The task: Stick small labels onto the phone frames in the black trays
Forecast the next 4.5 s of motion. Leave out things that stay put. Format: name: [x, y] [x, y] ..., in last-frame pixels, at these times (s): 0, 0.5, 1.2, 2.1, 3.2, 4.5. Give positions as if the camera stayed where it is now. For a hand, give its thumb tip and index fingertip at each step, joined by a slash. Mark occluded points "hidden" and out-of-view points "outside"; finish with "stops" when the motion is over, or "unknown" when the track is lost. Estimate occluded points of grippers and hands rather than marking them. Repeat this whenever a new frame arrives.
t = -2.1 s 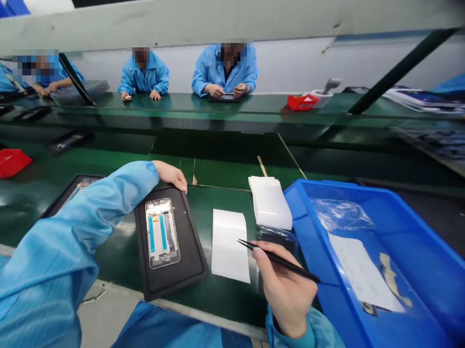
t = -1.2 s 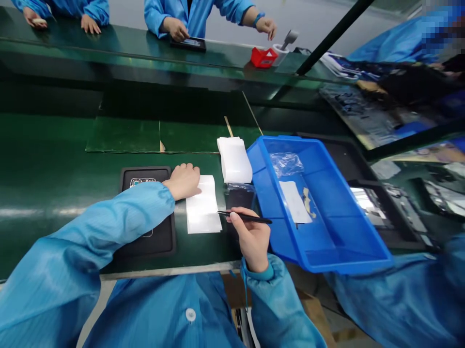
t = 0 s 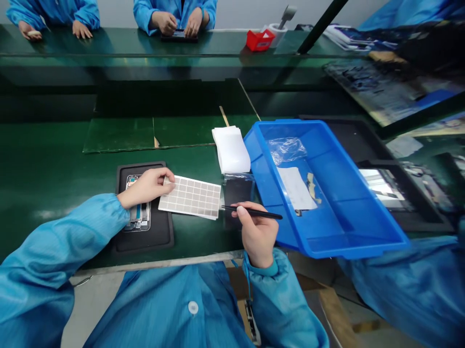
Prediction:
black tweezers: [253, 212] [240, 192] [229, 186] [227, 186] [227, 199] [194, 186]
sheet of small grey labels: [190, 197] [198, 220] [196, 192] stops
small grey label: hidden hidden hidden hidden [197, 201] [167, 194]
left hand: [171, 185]/[174, 182] [198, 192]/[208, 178] [195, 212]/[201, 199] [197, 212]/[202, 199] [192, 200]/[193, 204] [126, 199]/[122, 183]
right hand: [238, 207]/[240, 205] [225, 189]/[226, 185] [217, 186]/[218, 184] [216, 186]/[217, 184] [211, 200]/[213, 196] [180, 187]/[184, 187]

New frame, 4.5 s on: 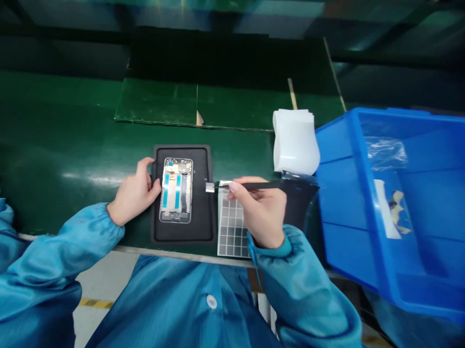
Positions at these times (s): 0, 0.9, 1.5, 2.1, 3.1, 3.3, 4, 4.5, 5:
black tweezers: [249, 186] [218, 180] stops
black tray with phone frame: [182, 193] [193, 199] stops
small grey label: [210, 188] [188, 182] stops
left hand: [156, 182]/[153, 162] [173, 200]/[178, 180] [177, 203]/[180, 192] [176, 195]/[179, 186] [176, 195]/[178, 186] [175, 194]/[178, 186] [175, 195]/[178, 186] [178, 198]/[184, 184] [179, 201]/[184, 184]
right hand: [231, 183]/[233, 183] [199, 179]/[202, 179] stops

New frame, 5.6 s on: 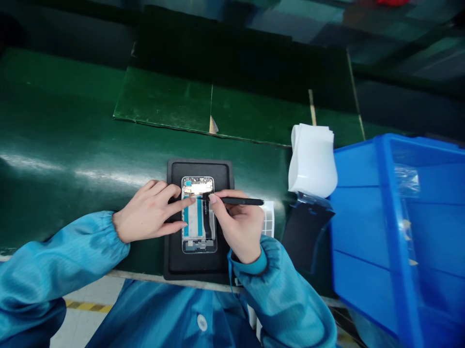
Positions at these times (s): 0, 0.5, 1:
black tweezers: [232, 200] [232, 198] [243, 198]
black tray with phone frame: [199, 219] [198, 221] [149, 203]
left hand: [184, 223]/[192, 200] [170, 196]/[163, 190] [122, 177]/[112, 184]
right hand: [214, 195]/[214, 195] [215, 194]/[215, 193] [225, 194]/[226, 192]

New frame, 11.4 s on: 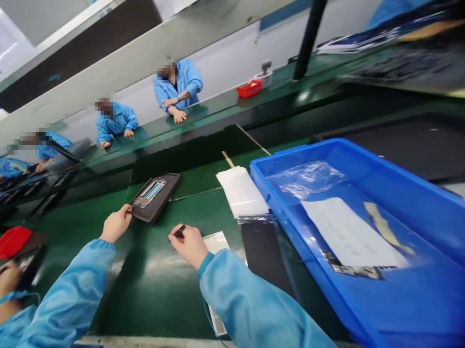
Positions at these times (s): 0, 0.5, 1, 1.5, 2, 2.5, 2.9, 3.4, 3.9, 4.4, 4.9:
black tweezers: [178, 232] [180, 229] [224, 229] [236, 238] [243, 241] [242, 241] [243, 242] [241, 250] [235, 251] [236, 248] [179, 238]
black tray with phone frame: [153, 196] [140, 202] [140, 266] [156, 270] [156, 270] [156, 270] [156, 270] [156, 270] [156, 270] [157, 268] [167, 274]
small grey label: hidden hidden hidden hidden hidden hidden hidden [213, 253] [208, 256] [210, 252] [161, 249]
left hand: [128, 215]/[131, 212] [115, 215]/[109, 211] [140, 217]/[145, 213] [204, 241]/[208, 234] [216, 259]/[221, 244] [216, 260]/[221, 244] [216, 259]/[220, 244] [216, 258]/[217, 250] [205, 254]/[207, 256] [158, 237]/[158, 235] [155, 278]/[151, 271]
right hand: [172, 236]/[171, 237] [171, 231]/[172, 232] [209, 232]/[214, 227] [223, 239]/[228, 236] [230, 243]/[232, 240] [230, 243]/[232, 240] [230, 242]/[232, 240] [226, 251]/[232, 249] [221, 253]/[224, 249] [221, 247]/[225, 245] [167, 239]/[175, 241]

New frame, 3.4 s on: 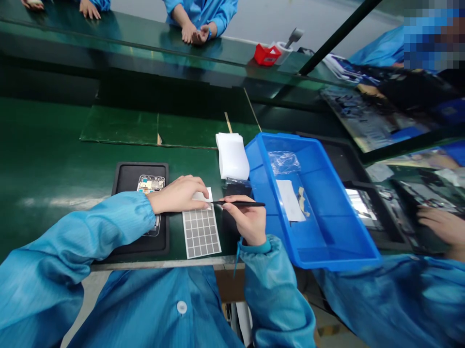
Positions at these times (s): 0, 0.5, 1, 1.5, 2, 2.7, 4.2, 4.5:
black tweezers: [238, 203] [232, 203] [234, 201] [179, 184] [182, 187] [177, 192] stops
black tray with phone frame: [139, 209] [139, 209] [142, 207] [148, 212] stops
small grey label: [208, 202] [201, 204] [203, 201] [153, 190] [156, 194] [152, 197] stops
left hand: [209, 206]/[209, 200] [199, 201]/[200, 204] [146, 177]/[145, 176] [135, 215]/[131, 209] [147, 222]/[150, 212] [145, 227]/[146, 214] [145, 214]/[148, 199] [147, 216]/[151, 200]
right hand: [224, 202]/[227, 201] [218, 203]/[219, 200] [219, 198]/[221, 197] [165, 183]/[170, 185] [167, 186]/[171, 189] [164, 193]/[165, 194] stops

